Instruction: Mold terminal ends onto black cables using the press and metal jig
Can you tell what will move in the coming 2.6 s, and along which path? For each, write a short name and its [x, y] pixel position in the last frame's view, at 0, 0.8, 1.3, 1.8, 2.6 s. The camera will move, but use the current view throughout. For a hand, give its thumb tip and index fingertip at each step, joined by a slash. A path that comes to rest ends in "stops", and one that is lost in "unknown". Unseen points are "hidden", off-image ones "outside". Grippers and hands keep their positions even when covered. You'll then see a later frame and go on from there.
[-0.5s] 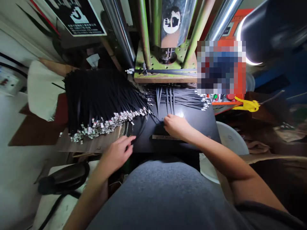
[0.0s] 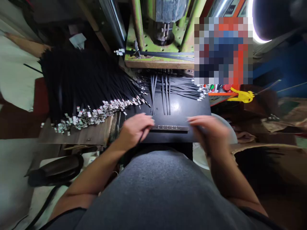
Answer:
bunch of black cables with terminals: hidden [143, 96] [166, 105] [186, 140] [171, 141]
left hand: [145, 126]/[150, 125] [140, 106]/[143, 105] [97, 138]/[104, 132] unknown
right hand: [198, 127]/[193, 127] [149, 108]/[151, 102] [198, 118]/[196, 119] [191, 131]/[187, 130] [196, 128]/[189, 126]

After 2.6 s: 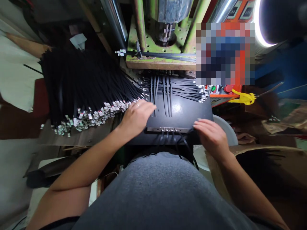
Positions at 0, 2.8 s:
bunch of black cables with terminals: [173, 142] [163, 90]
left hand: [151, 112]/[158, 108] [147, 64]/[150, 63]
right hand: [198, 129]/[191, 127] [185, 72]/[181, 64]

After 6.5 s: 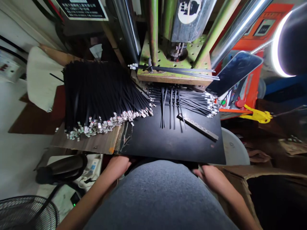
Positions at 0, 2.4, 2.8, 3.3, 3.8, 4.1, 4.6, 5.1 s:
slotted metal jig bar: [198, 127] [172, 138] [171, 139] [171, 140] [168, 140] [170, 140] [173, 140] [174, 140]
bunch of black cables with terminals: hidden hidden [183, 152] [195, 153] [180, 156] [176, 155] [179, 155] [177, 154]
left hand: [132, 161]/[133, 164] [164, 141]/[168, 142] [166, 143]/[171, 141] [164, 141]/[171, 135] [150, 140]/[159, 138] [159, 144]/[165, 144] [163, 143]/[167, 143] [172, 131]/[177, 130]
right hand: [197, 174]/[193, 173] [195, 145]/[191, 144] [177, 144]/[174, 145] [182, 141]/[178, 141] [183, 144]/[179, 144] [180, 145]/[174, 144] [190, 144]/[186, 142] [188, 145]/[181, 144]

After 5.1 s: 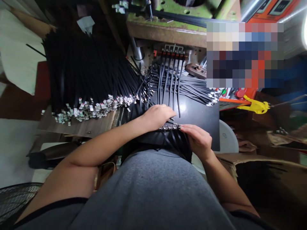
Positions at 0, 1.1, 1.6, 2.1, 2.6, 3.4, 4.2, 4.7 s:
slotted metal jig bar: [170, 56] [170, 56] [170, 56] [173, 54] [176, 66] [196, 110] stops
slotted metal jig bar: [170, 127] [166, 128] [169, 128] [166, 126] [166, 126] [166, 126] [174, 56] hidden
bunch of black cables with terminals: [169, 86] [169, 86] [169, 86] [168, 88] [167, 98] [185, 81] hidden hidden
bunch of black cables with terminals: [173, 141] [164, 141] [168, 139] [165, 138] [165, 138] [165, 138] [171, 90] [166, 90]
small plastic molding sprue: [174, 49] [217, 84] hidden hidden hidden hidden hidden hidden
right hand: [185, 132]/[178, 130] [214, 93]/[212, 87] [184, 132]/[183, 129] [195, 49]/[195, 53] [195, 72]/[194, 66] [207, 92]/[204, 80] [191, 48]/[187, 46] [179, 56]/[175, 54]

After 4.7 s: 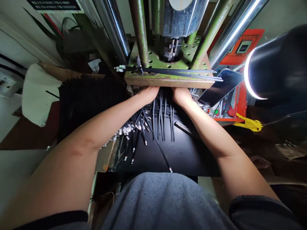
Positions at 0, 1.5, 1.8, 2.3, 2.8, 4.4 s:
slotted metal jig bar: [185, 131] [185, 131] [185, 131] [185, 131] [194, 137] hidden
bunch of black cables with terminals: hidden hidden hidden [183, 153] [216, 176] hidden
left hand: [159, 89]/[162, 84] [131, 168]/[134, 170] [134, 175]/[131, 164] [111, 176]/[116, 168] [149, 132]/[161, 131] [46, 188]/[32, 189]
right hand: [172, 88]/[168, 85] [195, 171]/[191, 166] [184, 184]/[181, 178] [211, 172]/[207, 168] [213, 143]/[210, 140] [106, 177]/[109, 175]

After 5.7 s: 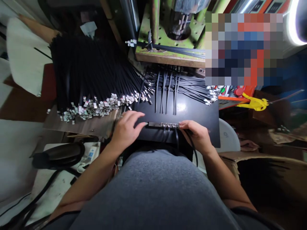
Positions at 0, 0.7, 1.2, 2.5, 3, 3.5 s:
slotted metal jig bar: [164, 125] [169, 127] [169, 126] [173, 122] stops
slotted metal jig bar: hidden [169, 56] [169, 56] [201, 41] [198, 66] [196, 85]
bunch of black cables with terminals: [167, 93] [167, 93] [167, 93] [162, 87] [161, 94] [160, 100]
bunch of black cables with terminals: [185, 141] [173, 142] [171, 138] [178, 132] stops
left hand: [145, 123]/[144, 115] [72, 135]/[78, 126] [156, 126]/[158, 128] unknown
right hand: [180, 130]/[178, 131] [167, 106]/[164, 103] [190, 129]/[188, 129] [198, 70]/[195, 69] unknown

